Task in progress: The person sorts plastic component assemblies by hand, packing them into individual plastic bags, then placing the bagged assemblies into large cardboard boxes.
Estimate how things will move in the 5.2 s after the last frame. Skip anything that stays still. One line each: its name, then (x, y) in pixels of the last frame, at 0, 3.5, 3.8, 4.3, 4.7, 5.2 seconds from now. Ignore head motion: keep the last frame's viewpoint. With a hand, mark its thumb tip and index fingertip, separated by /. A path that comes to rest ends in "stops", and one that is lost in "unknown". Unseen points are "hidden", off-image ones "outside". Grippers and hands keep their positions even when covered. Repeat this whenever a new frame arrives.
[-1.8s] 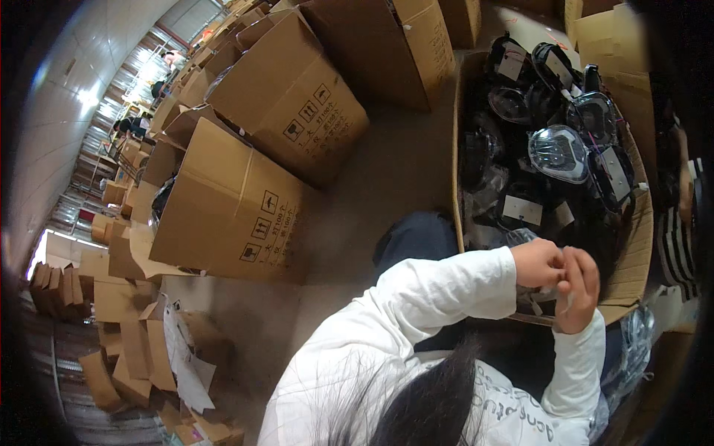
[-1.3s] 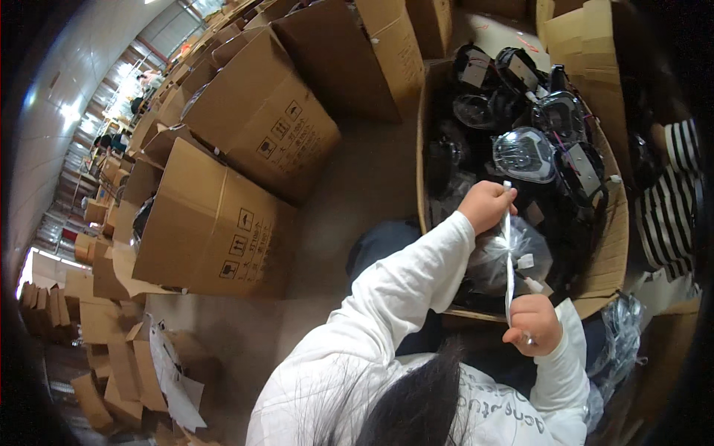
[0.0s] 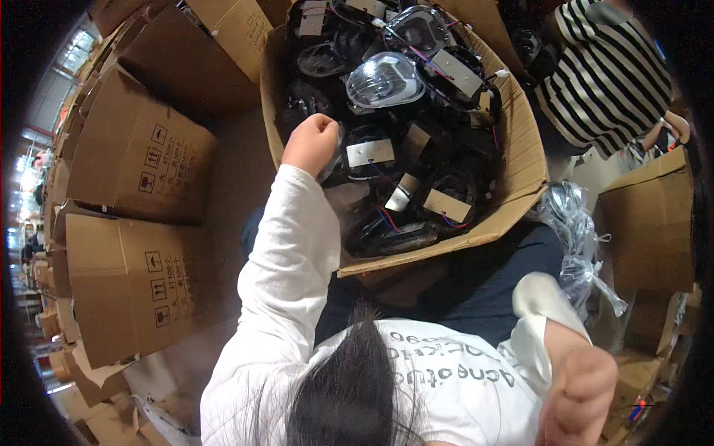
left hand: (333, 123)/(330, 126) (324, 178)/(316, 177) (320, 185)/(319, 183) (333, 183)/(330, 166) (343, 203)/(333, 194) (344, 203)/(334, 196)

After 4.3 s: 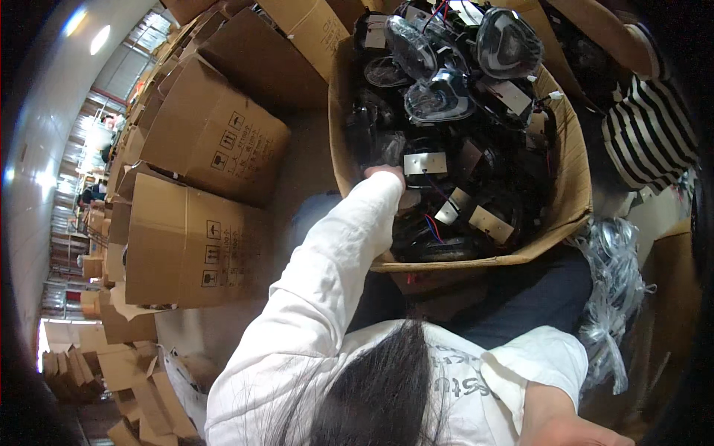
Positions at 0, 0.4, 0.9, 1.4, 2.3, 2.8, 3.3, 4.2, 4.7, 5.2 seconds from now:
clear plastic bag: hidden hidden hidden hidden (438, 224) (464, 205) (469, 201) (439, 117) (434, 125) (455, 155)
clear plastic bag: hidden hidden hidden hidden (418, 210) (443, 183) (451, 184) (441, 149) (437, 154) (446, 182)
left hand: (394, 186)/(395, 170) (401, 207)/(393, 197) (401, 206)/(394, 199) (372, 210)/(365, 208) (449, 245)/(444, 236) (504, 243)/(480, 246) (489, 248)/(474, 251) (407, 106)/(421, 115) (394, 109)/(400, 137) (430, 125)/(445, 133)
right hand: outside outside outside outside outside outside outside (419, 320)/(420, 314) (466, 207)/(466, 204) (475, 171)/(485, 165)

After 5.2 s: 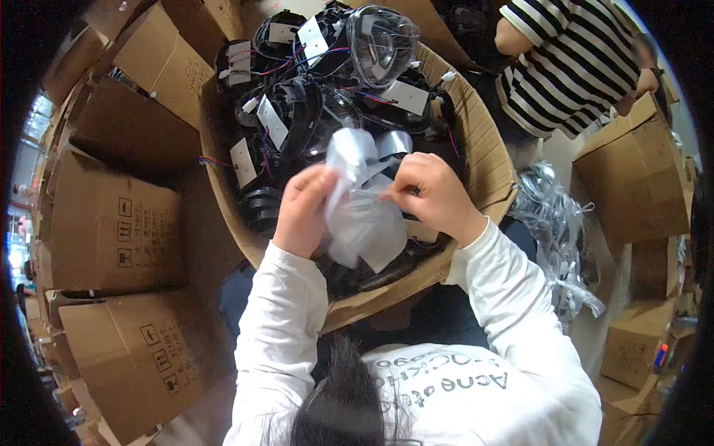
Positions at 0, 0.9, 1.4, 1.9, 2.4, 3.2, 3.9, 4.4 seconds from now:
clear plastic bag: (363, 195) (404, 177) (381, 175) (395, 160) (512, 76) (518, 95) (507, 157) (464, 73)
clear plastic bag: (363, 229) (355, 262) stops
black headlight with clear lens: (288, 117) (288, 117) (288, 117) (288, 117) (290, 114) (342, 173) (372, 161) (342, 240)
black headlight with clear lens: (402, 103) (402, 103) (402, 103) (402, 103) (402, 103) (439, 94) (409, 173) (408, 210)
left hand: (326, 173)/(344, 173) (419, 274)/(422, 264) (378, 214)/(370, 218) (348, 184)/(332, 201) (306, 149)/(277, 119) (289, 189)/(291, 134) (265, 180)/(301, 133) (273, 192)/(354, 152)
right hand: (388, 203)/(397, 192) (427, 155)/(430, 169) (395, 196)/(407, 205) (416, 181)/(417, 181) (458, 126)/(451, 88) (466, 127)/(477, 82) (444, 115)/(411, 116) (526, 117)/(417, 101)

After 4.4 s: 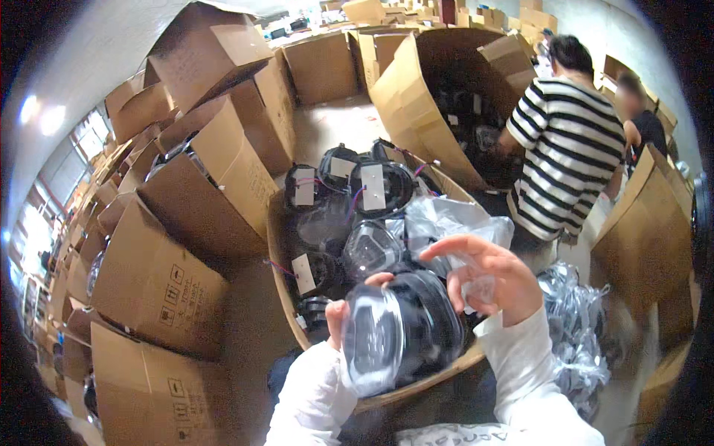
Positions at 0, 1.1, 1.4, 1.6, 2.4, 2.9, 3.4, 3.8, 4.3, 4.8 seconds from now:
clear plastic bag: (457, 234) (433, 350) (433, 335) (442, 327) (425, 325) (450, 321) (540, 297) (547, 301) stops
clear plastic bag: (387, 362) (387, 362) (387, 362) (387, 362) (387, 362) (387, 362) (400, 357) (397, 356) (406, 344) (402, 345)
black headlight with clear lens: (385, 334) (436, 364) (436, 345) (441, 332) (424, 328) (443, 299) (538, 298) (538, 303) (540, 318) (540, 318)
left hand: (342, 300)/(394, 279) (414, 344)/(426, 329) (433, 344)/(433, 329) (441, 344)/(429, 339) (408, 312)/(407, 311) (415, 328)/(424, 312) (402, 369)/(398, 337) (390, 375)/(388, 365) (420, 378)/(415, 364) (401, 337)/(411, 329)
right hand: (483, 260)/(432, 251) (431, 367)/(408, 277) (442, 335)/(414, 275) (453, 284)/(438, 261) (417, 302)/(411, 296) (537, 229)/(530, 234) (560, 239)/(561, 238) (511, 272)/(518, 267) (469, 426)/(442, 425) (500, 434)/(482, 435)

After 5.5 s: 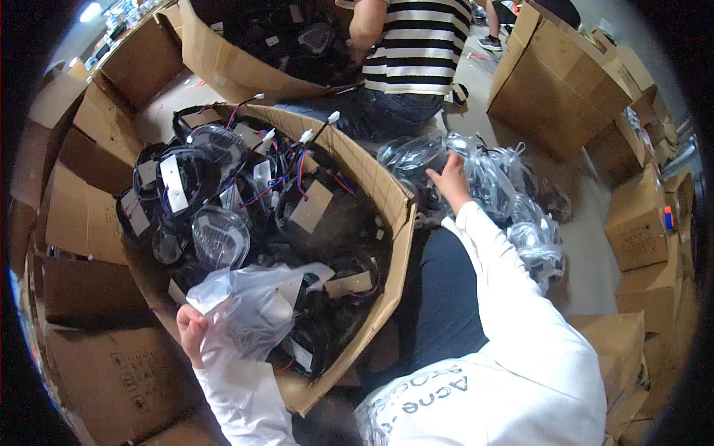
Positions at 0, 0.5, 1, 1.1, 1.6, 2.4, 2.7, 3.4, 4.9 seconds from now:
clear plastic bag: (418, 162) (420, 170) (515, 171) (539, 185) (542, 216) (550, 216) stops
clear plastic bag: (251, 307) (258, 311) (250, 305) (248, 305) (247, 326) (197, 350) (197, 311) (294, 264) (275, 289)
black headlight with clear lens: (416, 164) (417, 172) (511, 174) (537, 190) (540, 218) (551, 218) stops
left hand: (190, 323)/(199, 321) (206, 311)/(211, 313) (186, 305)/(195, 301) (194, 298)/(202, 293) (216, 324)/(207, 315) (131, 323)/(145, 324) (141, 337)/(155, 341) (307, 425)/(310, 419) (266, 339)/(265, 344)
right hand: (431, 170)/(447, 152) (439, 166)/(442, 162) (551, 150)/(555, 154) (575, 167)/(577, 171) (538, 201)/(539, 205) (234, 317)/(235, 309) (259, 229)/(251, 211) (318, 197)/(318, 200) (292, 316)/(307, 303)

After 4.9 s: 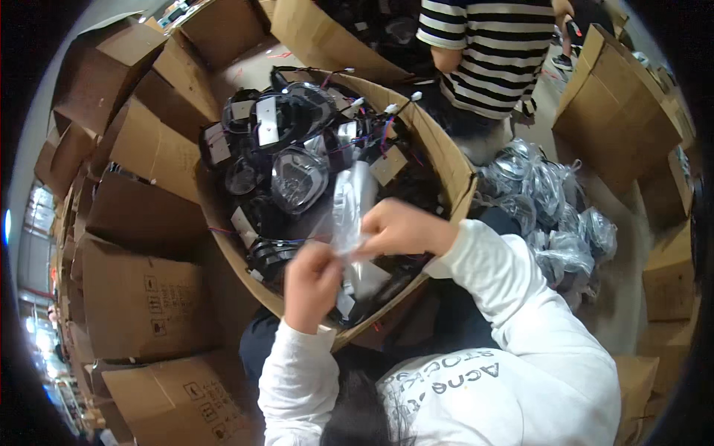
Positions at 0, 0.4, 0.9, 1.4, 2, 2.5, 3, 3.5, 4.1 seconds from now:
clear plastic bag: (353, 212) (337, 203) (364, 164) (364, 172) (382, 160) (377, 150) (389, 189) (335, 200) (349, 207)
black headlight with clear lens: (273, 256) (280, 254) (285, 251) (277, 233) (324, 223) (322, 215) (348, 284) (313, 216) (359, 220)
black headlight with clear lens: (342, 239) (342, 239) (342, 239) (336, 245) (356, 235) (361, 234) (395, 320) (340, 223) (371, 219)
left hand: (330, 253)/(327, 258) (276, 241)/(270, 245) (299, 259)/(281, 227) (287, 246)/(266, 222) (314, 266)/(295, 244) (279, 233)/(303, 209) (298, 248)/(374, 234) (282, 222)/(287, 209) (267, 235)/(251, 203)
right hand: (363, 235)/(377, 230) (386, 187)/(390, 179) (380, 220)/(376, 211) (354, 244)/(357, 221) (355, 193)/(346, 201) (350, 178)/(341, 191) (427, 174)/(404, 175) (383, 260)/(365, 233) (432, 121)/(425, 114)

